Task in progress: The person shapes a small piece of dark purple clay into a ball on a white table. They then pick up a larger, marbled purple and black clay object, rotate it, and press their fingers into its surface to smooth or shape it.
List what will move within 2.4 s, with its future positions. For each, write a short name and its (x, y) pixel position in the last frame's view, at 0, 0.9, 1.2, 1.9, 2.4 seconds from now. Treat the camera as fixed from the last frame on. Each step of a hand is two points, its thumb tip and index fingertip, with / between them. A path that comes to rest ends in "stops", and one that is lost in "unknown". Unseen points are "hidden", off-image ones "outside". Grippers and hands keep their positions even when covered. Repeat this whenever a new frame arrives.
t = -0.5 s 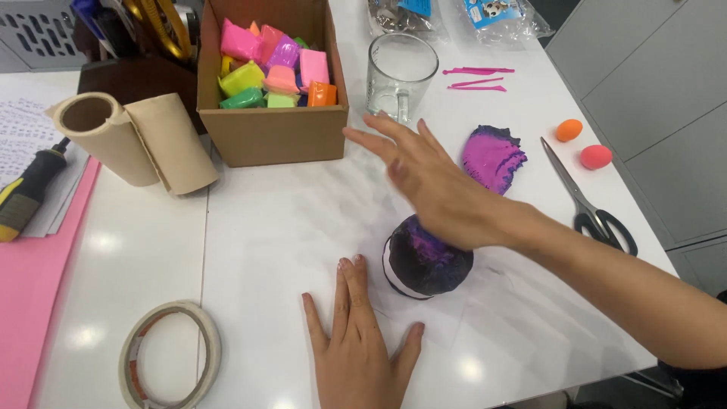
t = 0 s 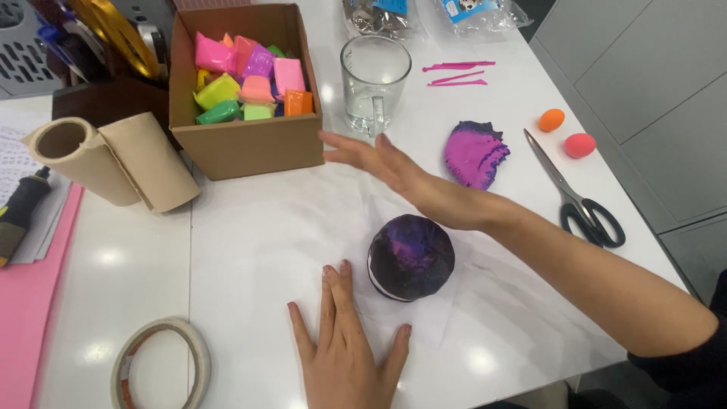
white cylinder capped with purple and black clay: (410, 259) (410, 259) (410, 259) (439, 257) (497, 254)
small white paper sheet: (403, 295) (403, 295) (403, 295) (380, 272) (411, 290)
left hand: (406, 325)/(334, 272) (407, 326)/(333, 271) (406, 325)/(334, 268) (388, 299)/(333, 286) (382, 299)/(380, 360)
right hand: (371, 156)/(318, 142) (351, 252)/(312, 181) (393, 225)/(341, 162) (439, 310)/(416, 212) (519, 303)/(483, 202)

